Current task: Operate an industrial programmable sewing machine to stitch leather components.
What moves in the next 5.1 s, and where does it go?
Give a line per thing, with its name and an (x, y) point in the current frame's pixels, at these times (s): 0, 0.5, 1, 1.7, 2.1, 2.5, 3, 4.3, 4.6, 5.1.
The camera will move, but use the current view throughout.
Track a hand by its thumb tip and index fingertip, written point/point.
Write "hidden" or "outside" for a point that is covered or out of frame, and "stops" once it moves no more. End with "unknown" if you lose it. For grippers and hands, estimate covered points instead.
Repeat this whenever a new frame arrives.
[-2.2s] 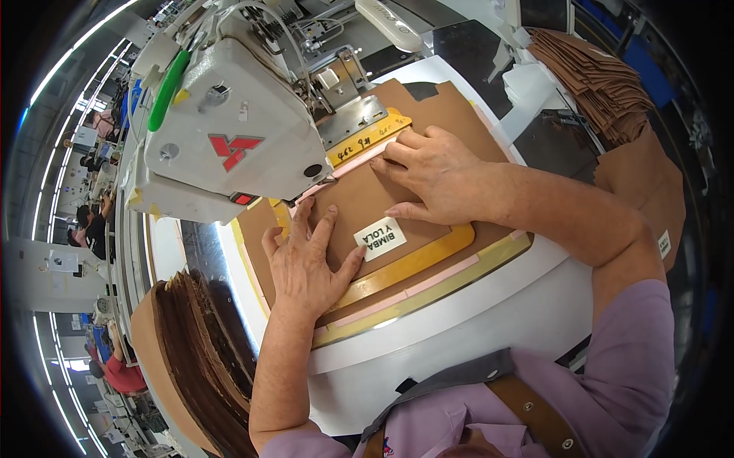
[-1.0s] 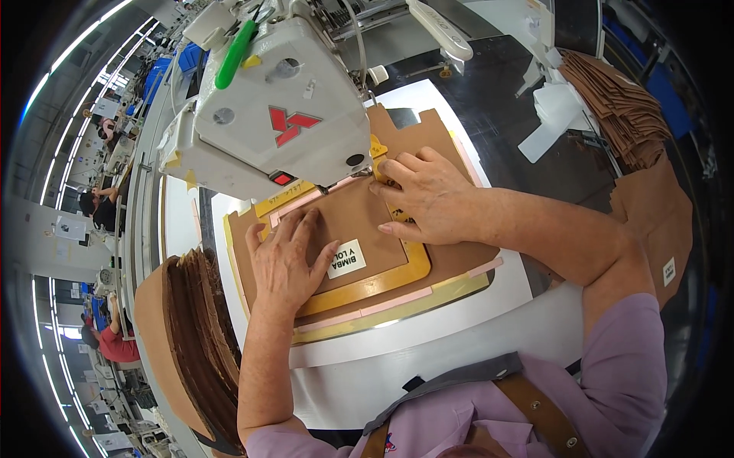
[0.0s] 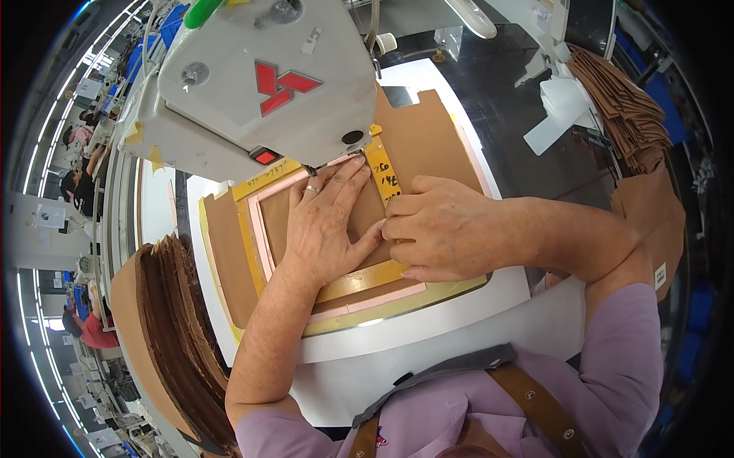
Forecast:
brown panel with labelled pocket: (347, 215) (337, 210) (322, 196) (303, 176) (299, 170) (281, 159) (291, 138) (589, 203) (635, 243) (642, 250)
white backing strip: (548, 129) (548, 129) (548, 129) (548, 129) (548, 129) (548, 129) (548, 129) hidden hidden (561, 112)
left hand: (376, 225)/(366, 170) (360, 229)/(354, 189) (345, 236)/(345, 204) (331, 229)/(323, 186) (307, 238)/(283, 191) (243, 266)/(224, 241) (223, 221)/(205, 209) (456, 327)/(439, 329) (560, 380)/(556, 378) (422, 321)/(411, 318)
right hand: (415, 268)/(416, 255) (399, 270)/(396, 251) (377, 259)/(369, 226) (362, 217)/(351, 175) (351, 198)/(340, 158) (349, 196)/(340, 157) (390, 129)/(403, 99) (680, 144)/(671, 129) (707, 266)/(709, 258) (591, 150)/(594, 127)

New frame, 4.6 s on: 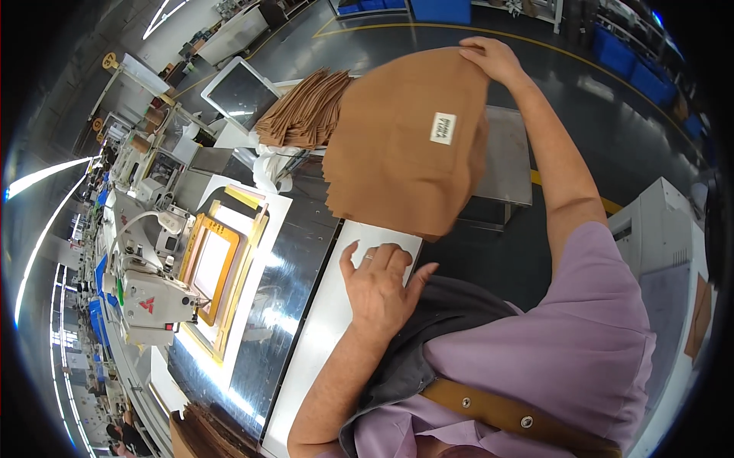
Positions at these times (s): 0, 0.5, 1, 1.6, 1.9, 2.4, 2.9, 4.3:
white backing strip: hidden (277, 168) (237, 236) (241, 291) (241, 291) (239, 289) (238, 284) hidden
left hand: (416, 263)/(401, 266) (300, 324)/(294, 327) (265, 305)/(238, 299) (235, 320)/(231, 311) (239, 314)/(232, 307) (256, 304)/(225, 304) (257, 300)/(229, 302) (192, 446)/(191, 448)
right hand: (458, 51)/(459, 45) (295, 165)/(286, 154) (245, 230)/(238, 228) (251, 267)/(240, 270) (266, 285)/(246, 275) (265, 298)/(247, 267) (262, 294)/(243, 260) (261, 228)/(260, 199)

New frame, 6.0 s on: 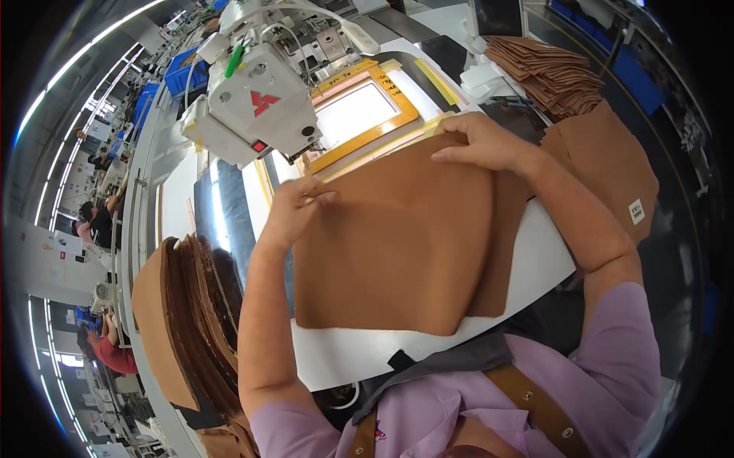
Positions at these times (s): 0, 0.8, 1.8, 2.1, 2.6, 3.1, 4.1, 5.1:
large brown panel: (401, 240) (393, 192) (359, 126) (351, 130) (350, 128) (359, 129) (358, 126) (358, 123)
left hand: (333, 197)/(329, 194) (277, 159)/(273, 157) (288, 191)/(270, 176) (330, 223)/(285, 196) (325, 223)/(283, 197) (320, 231)/(285, 200) (315, 223)/(290, 202) (294, 207)/(284, 201)
right hand: (438, 155)/(441, 147) (393, 89)/(404, 92) (425, 90)/(421, 70) (454, 138)/(449, 101) (452, 137)/(449, 100) (449, 146)/(441, 112) (456, 137)/(454, 118) (441, 123)/(445, 119)

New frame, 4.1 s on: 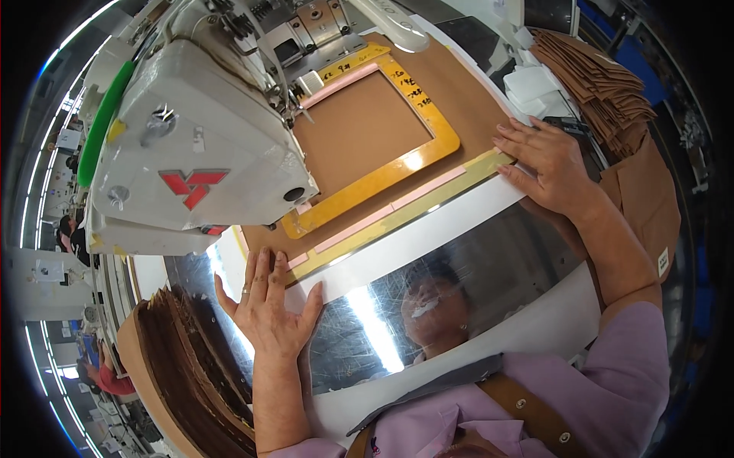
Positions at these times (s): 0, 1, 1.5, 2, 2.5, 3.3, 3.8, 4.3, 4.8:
small brown pocket piece with label: hidden hidden (607, 69) (586, 56) (594, 62) (451, 243) (409, 180) (361, 158) (347, 148)
left hand: (314, 283)/(278, 255) (284, 260)/(270, 249) (298, 312)/(291, 296) (297, 310)/(291, 293) (326, 316)/(317, 302) (382, 225)/(369, 217) (286, 208)/(283, 205) (284, 141)/(282, 147) (282, 134)/(273, 143)
right hand: (503, 170)/(501, 142) (483, 147)/(485, 138) (603, 72)/(604, 71) (579, 64)/(584, 65) (595, 100)/(598, 97) (408, 223)/(400, 207) (389, 128)/(392, 120) (340, 112)/(343, 106) (366, 91)/(376, 87)

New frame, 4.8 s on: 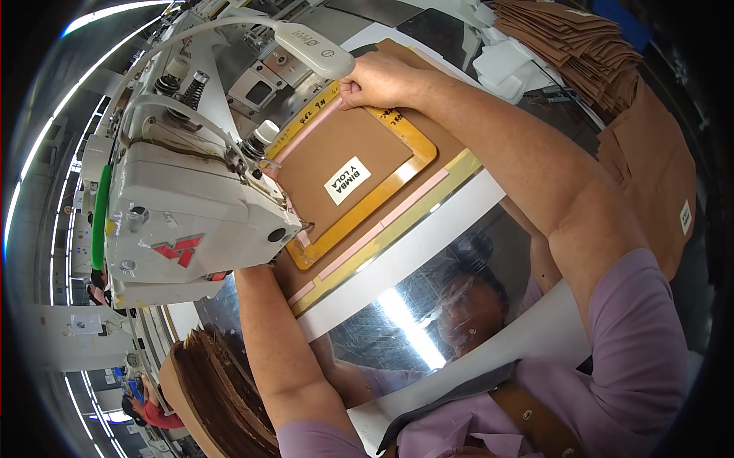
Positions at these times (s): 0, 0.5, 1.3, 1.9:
left hand: (275, 169)/(269, 179) (244, 176)/(244, 183) (286, 183)/(279, 174) (300, 229)/(289, 210)
right hand: (345, 109)/(354, 103) (349, 102)/(353, 98) (335, 120)/(340, 111) (309, 200)/(292, 173)

